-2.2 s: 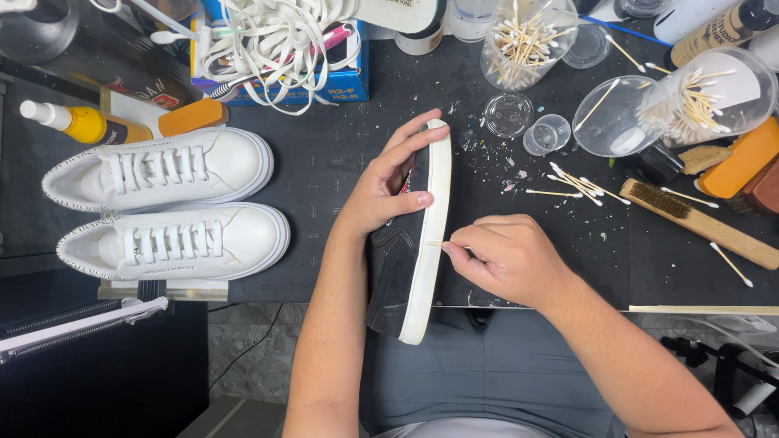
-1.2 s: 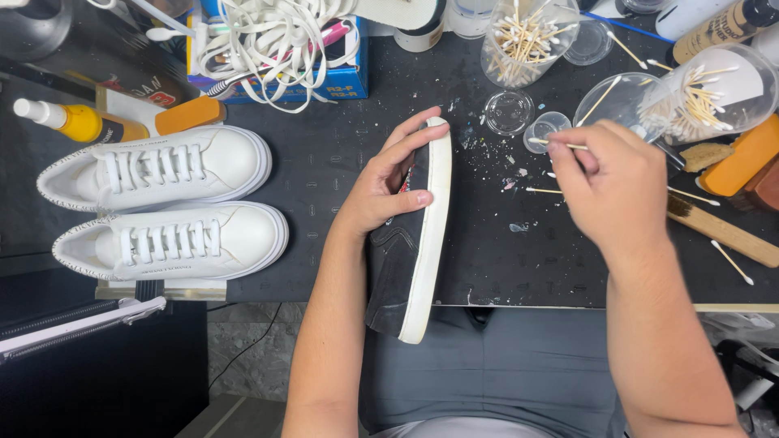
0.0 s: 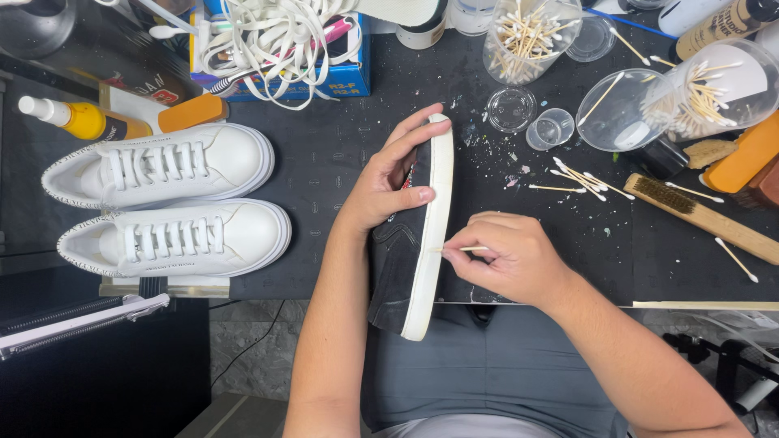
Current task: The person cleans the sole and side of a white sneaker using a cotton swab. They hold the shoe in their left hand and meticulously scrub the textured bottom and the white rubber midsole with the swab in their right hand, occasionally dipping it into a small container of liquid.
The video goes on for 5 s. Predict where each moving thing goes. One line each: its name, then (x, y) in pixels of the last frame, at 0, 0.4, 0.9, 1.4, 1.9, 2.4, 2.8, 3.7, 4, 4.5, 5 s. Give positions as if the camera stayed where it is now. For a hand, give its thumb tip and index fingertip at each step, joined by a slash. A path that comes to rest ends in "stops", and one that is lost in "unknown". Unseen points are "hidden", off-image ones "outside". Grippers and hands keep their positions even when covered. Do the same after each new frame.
black sneaker with white sole: (415, 227) (416, 227) (417, 227) (417, 227) (418, 227) (419, 226) (417, 224) (409, 208) stops
wooden cotton swab: (460, 248) (462, 243) (457, 251) (457, 253) (452, 274) (515, 200) (586, 119) (469, 210) (455, 247) (463, 228) (538, 151)
right hand: (449, 253)/(451, 249) (452, 247)/(454, 240) (450, 254)/(452, 250) (448, 257)/(454, 256) (447, 271)/(455, 271) (516, 205)/(517, 199) (570, 125)/(580, 122) (460, 219)/(458, 209) (454, 250)/(449, 242) (458, 233)/(455, 227) (540, 158)/(543, 154)

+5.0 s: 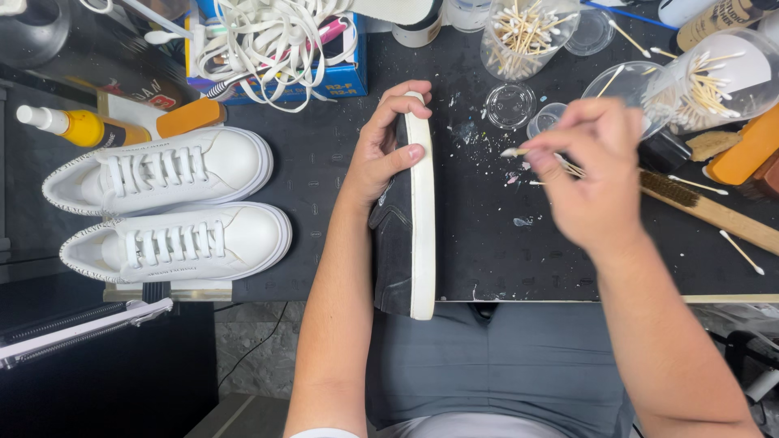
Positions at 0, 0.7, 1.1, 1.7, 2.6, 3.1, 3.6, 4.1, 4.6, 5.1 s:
wooden cotton swab: (531, 150) (572, 105) (574, 115) (538, 195) (459, 217) (458, 228) (460, 234) (462, 261) (465, 274) (462, 271)
left hand: (421, 155)/(424, 116) (427, 155)/(429, 116) (425, 155)/(429, 115) (424, 157)/(420, 113) (420, 157)/(418, 113) (419, 156)/(417, 114) (420, 155)/(417, 112) (421, 156)/(416, 113) (417, 140)/(403, 99) (416, 140)/(402, 99)
right hand: (533, 157)/(536, 153) (566, 115)/(574, 108) (550, 123)/(558, 119) (541, 196)/(546, 188) (445, 223)/(444, 217) (443, 231)/(446, 228) (443, 238)/(447, 237) (452, 273)/(456, 272) (454, 282)/(460, 277) (445, 281)/(452, 280)

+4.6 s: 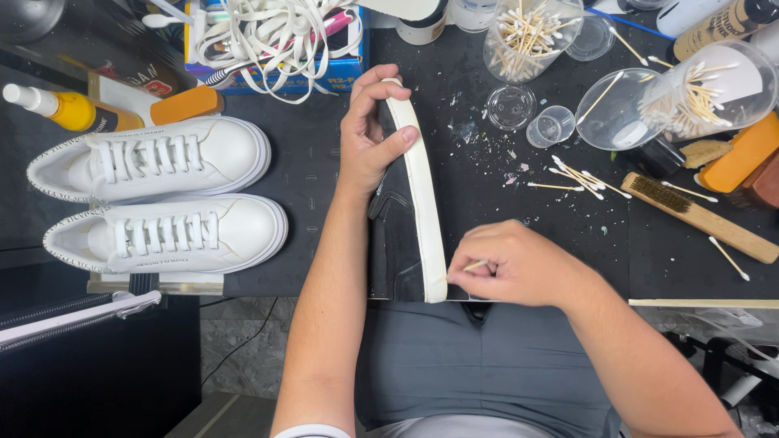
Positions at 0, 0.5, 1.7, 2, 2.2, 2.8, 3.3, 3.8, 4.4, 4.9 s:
wooden cotton swab: (464, 270) (461, 267) (462, 294) (459, 297) (461, 287) (481, 256) (572, 215) (579, 206) (569, 206) (549, 202)
left hand: (417, 135)/(403, 94) (416, 136)/(402, 94) (412, 136)/(401, 93) (411, 134)/(399, 93) (410, 136)/(401, 93) (408, 136)/(388, 67) (425, 150)/(365, 91) (400, 197)/(396, 131) (379, 194)/(427, 160) (372, 243)/(392, 178)
right hand: (453, 279)/(459, 273) (445, 277)/(451, 276) (446, 289)/(454, 288) (444, 294)/(456, 295) (449, 288)/(457, 287) (465, 258)/(468, 254) (560, 208)/(568, 203) (574, 204)/(575, 196) (568, 214)/(572, 207) (556, 209)/(558, 199)

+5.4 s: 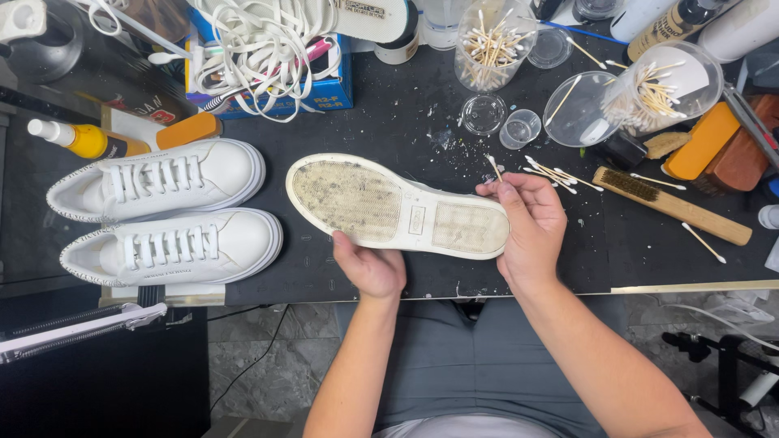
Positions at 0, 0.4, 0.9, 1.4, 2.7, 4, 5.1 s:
black sneaker with white sole: (397, 209) (386, 221) (393, 223) (394, 225) (400, 225) (394, 224) (395, 221)
wooden cotton swab: (499, 176) (478, 163) (525, 83) (600, 157) (533, 127) (414, 217) (411, 230)
left hand: (337, 234)/(353, 194) (306, 220)/(283, 190) (292, 215)/(297, 187) (290, 216)/(303, 188) stops
right hand: (504, 181)/(505, 173) (479, 164)/(481, 156) (526, 91)/(531, 86) (598, 164)/(604, 152) (537, 128)/(545, 126) (427, 229)/(411, 217) (424, 240)/(406, 229)

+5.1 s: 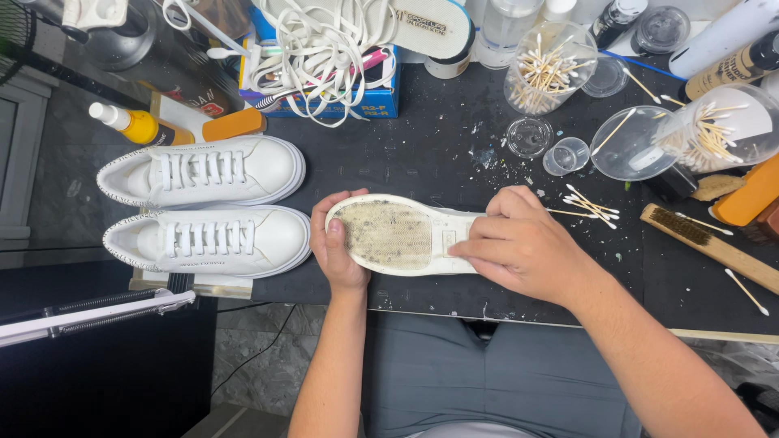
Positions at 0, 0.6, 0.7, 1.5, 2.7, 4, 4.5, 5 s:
wooden cotton swab: (455, 253) (456, 243) (453, 264) (430, 259) (469, 223) (586, 151) (600, 152) (494, 236)
right hand: (468, 264)/(452, 252) (464, 257)/(443, 240) (458, 275)/(440, 264) (440, 255)/(414, 256) (480, 235)/(467, 220) (587, 155)/(594, 152) (600, 153)/(602, 149) (502, 247)/(498, 236)

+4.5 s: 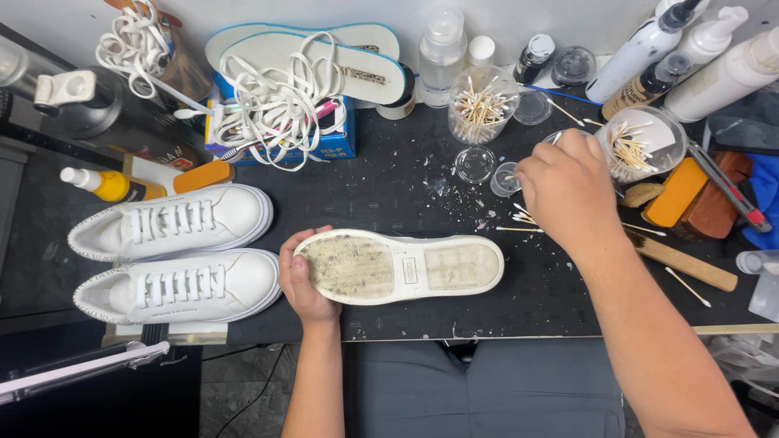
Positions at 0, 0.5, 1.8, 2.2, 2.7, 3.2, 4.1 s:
wooden cotton swab: (520, 174) (437, 257) (437, 281) (514, 251) (516, 243) (513, 174) (508, 249)
left hand: (298, 256)/(311, 232) (292, 260)/(306, 233) (299, 260)/(307, 236) (295, 263)/(306, 235) (322, 252)/(311, 237) (391, 278)/(369, 239) (454, 297)/(436, 227)
right hand: (519, 175)/(521, 172) (445, 267)/(439, 257) (449, 291)/(438, 281) (514, 254)/(511, 247) (521, 247)/(517, 240) (514, 174)/(522, 175) (501, 259)/(501, 248)

